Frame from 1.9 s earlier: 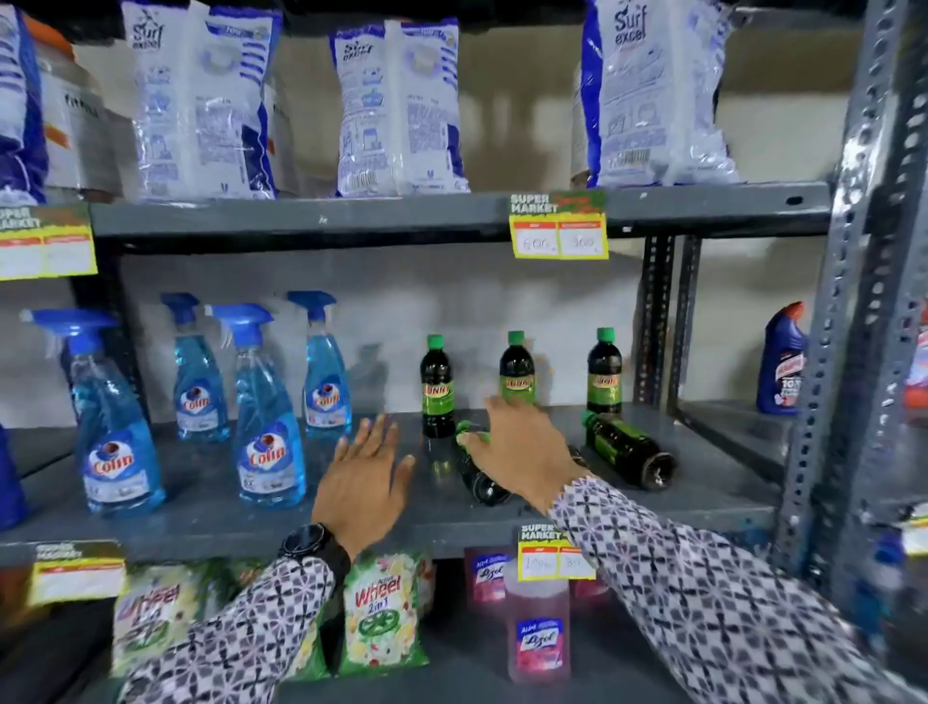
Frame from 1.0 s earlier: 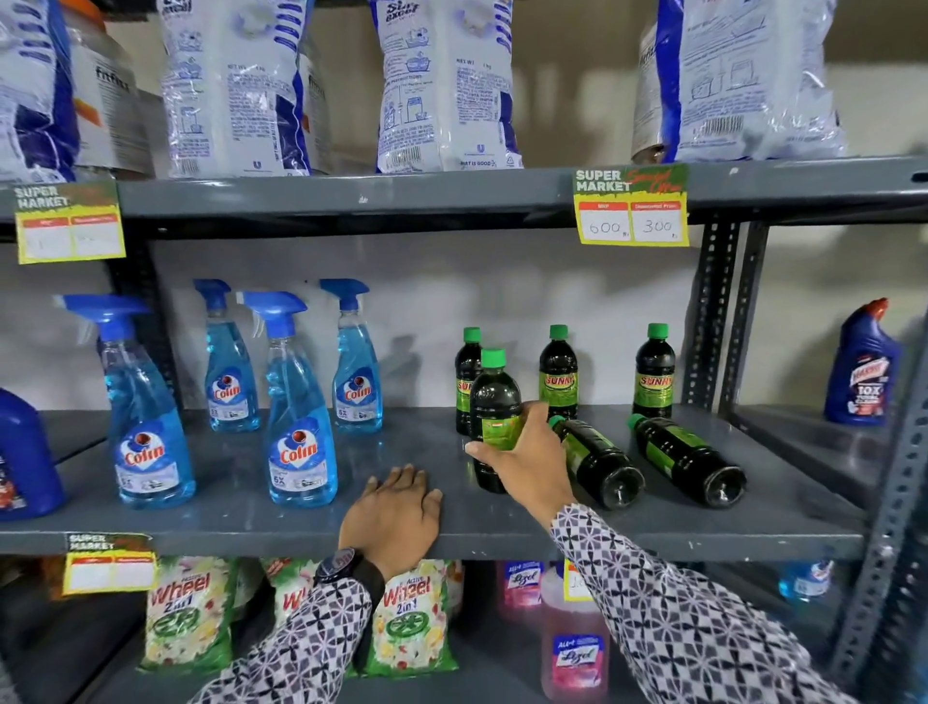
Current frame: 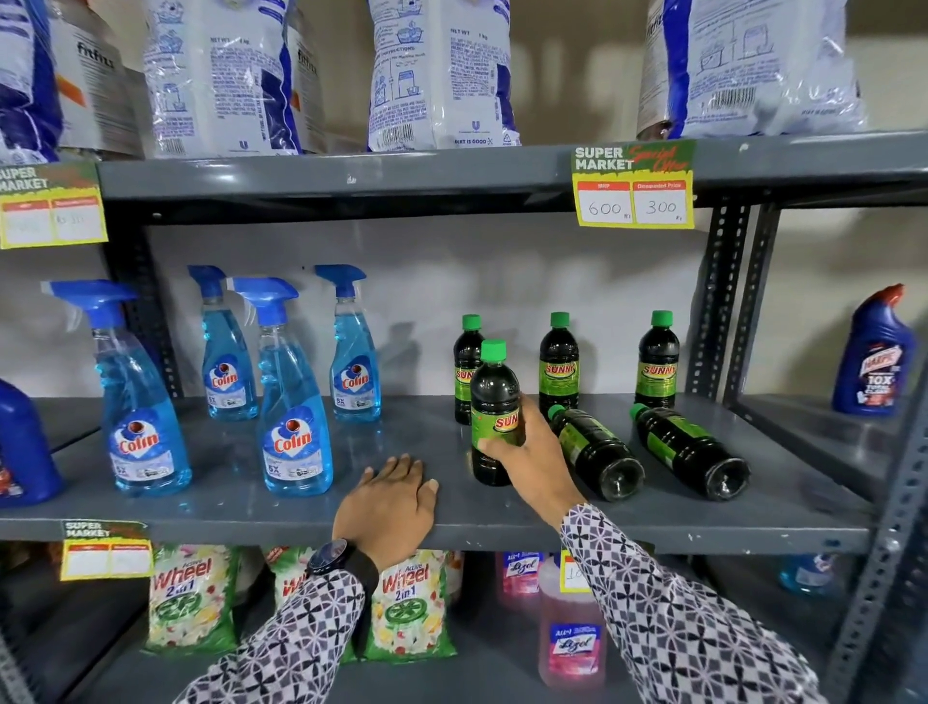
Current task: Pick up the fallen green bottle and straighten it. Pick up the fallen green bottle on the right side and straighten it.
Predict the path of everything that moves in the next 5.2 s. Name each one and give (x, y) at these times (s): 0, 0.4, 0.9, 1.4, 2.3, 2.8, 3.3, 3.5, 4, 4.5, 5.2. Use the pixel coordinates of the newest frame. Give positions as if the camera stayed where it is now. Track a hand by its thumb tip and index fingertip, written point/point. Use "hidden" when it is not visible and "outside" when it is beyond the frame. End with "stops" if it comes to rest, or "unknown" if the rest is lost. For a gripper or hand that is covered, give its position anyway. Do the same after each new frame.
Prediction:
dark green Sunny bottle: (494, 417) (496, 417) (490, 430) (489, 441) stops
dark green Sunny bottle: (596, 451) (596, 451) (596, 451) (596, 451) (573, 396) (574, 414) (580, 414) (579, 415) (581, 414) (577, 426) (580, 444)
left hand: (428, 481)/(420, 461) (428, 480)/(420, 458) (428, 482)/(418, 460) (427, 481)/(416, 462) (451, 477)/(447, 456) stops
right hand: (476, 445)/(498, 398) (471, 448)/(498, 399) (467, 474)/(497, 425) (490, 461)/(515, 410) (547, 409)/(571, 402) (541, 439)/(584, 409) (546, 443)/(585, 399) (557, 452)/(583, 405) (559, 450)/(586, 412) (545, 470)/(576, 431) (627, 414)/(634, 388)

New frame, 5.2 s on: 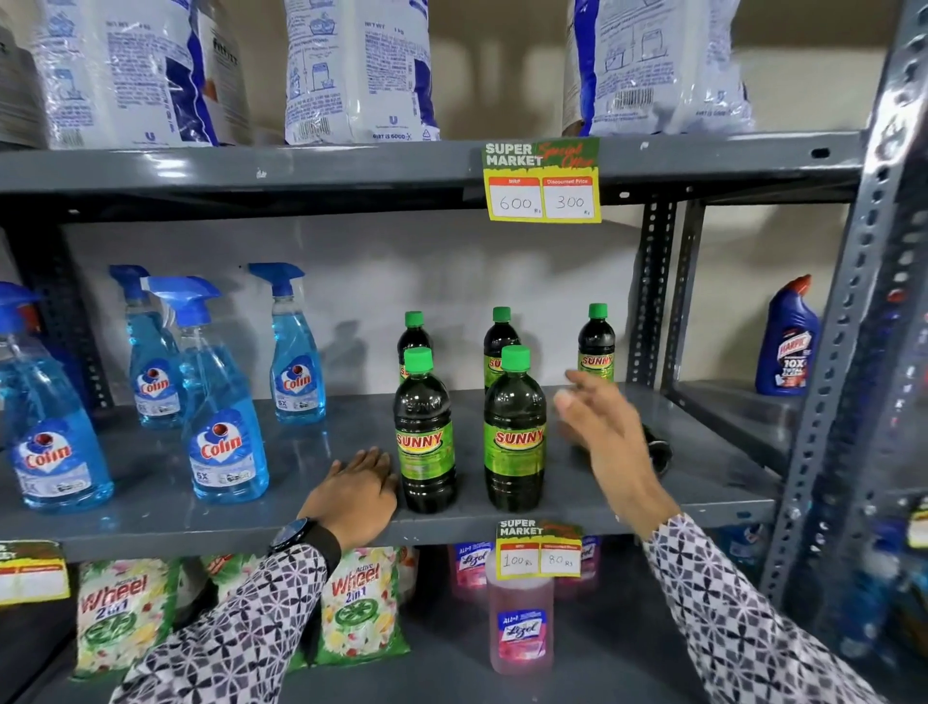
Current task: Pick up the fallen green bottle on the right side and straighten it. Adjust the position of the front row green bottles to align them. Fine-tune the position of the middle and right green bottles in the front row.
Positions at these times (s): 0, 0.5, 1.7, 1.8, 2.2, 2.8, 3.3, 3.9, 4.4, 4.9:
dark green Sunny bottle: (423, 435) (423, 435) (423, 435) (423, 435) (423, 435) (423, 435) (423, 435) (423, 435) (420, 433) (404, 434)
dark green Sunny bottle: (645, 446) (618, 438) (602, 404) (602, 403) (604, 403) (604, 402) (629, 427) stops
left hand: (392, 478)/(389, 451) (391, 482)/(392, 451) (393, 479)/(395, 451) (392, 481)/(395, 452) (392, 481)/(394, 450) (395, 477)/(398, 449) (392, 480)/(397, 454) (384, 467)/(397, 458) (415, 473)/(419, 432) (391, 491)/(392, 431)
right hand: (551, 403)/(561, 377) (591, 429)/(623, 433) (606, 440)/(616, 394) (596, 439)/(613, 397) (598, 440)/(623, 400) (598, 442)/(619, 404) (624, 471)/(642, 429) (644, 458)/(663, 450) (432, 494)/(442, 435) (410, 496)/(428, 449)

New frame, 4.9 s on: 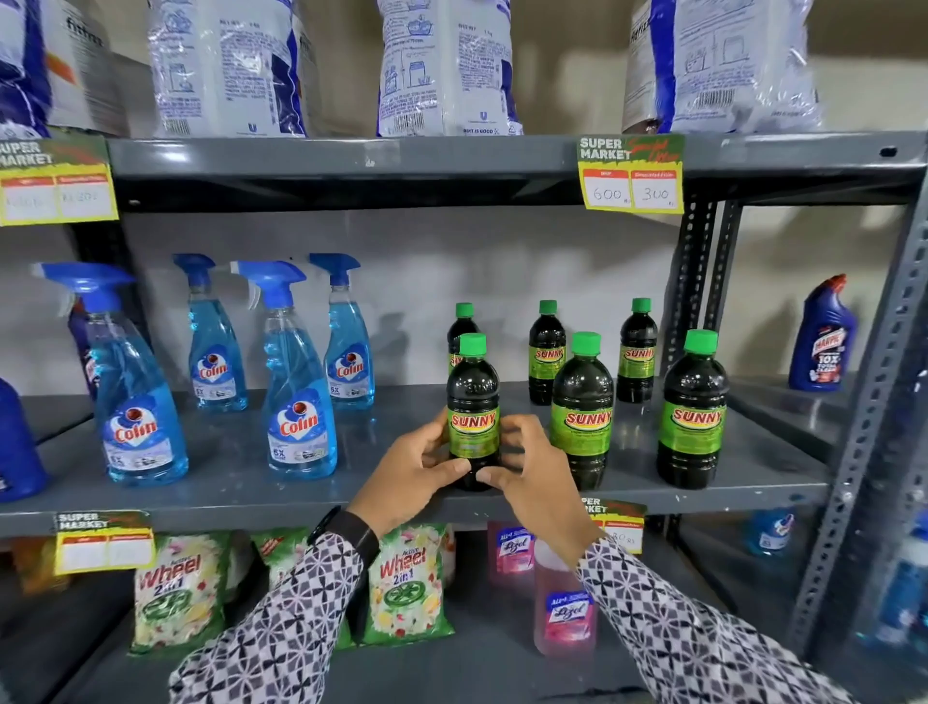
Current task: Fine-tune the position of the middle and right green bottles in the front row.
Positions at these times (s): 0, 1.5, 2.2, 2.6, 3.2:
dark green Sunny bottle: (583, 415) (599, 410) stops
dark green Sunny bottle: (693, 414) (693, 414) (693, 414) (708, 408) (713, 409)
left hand: (464, 468)/(461, 412) (592, 462)/(571, 394) (672, 451)/(663, 415) (695, 436)/(673, 405) (711, 452)/(677, 404)
right hand: (481, 474)/(498, 429) (599, 466)/(611, 406) (693, 474)/(730, 413) (713, 463)/(726, 403) (730, 462)/(731, 399)

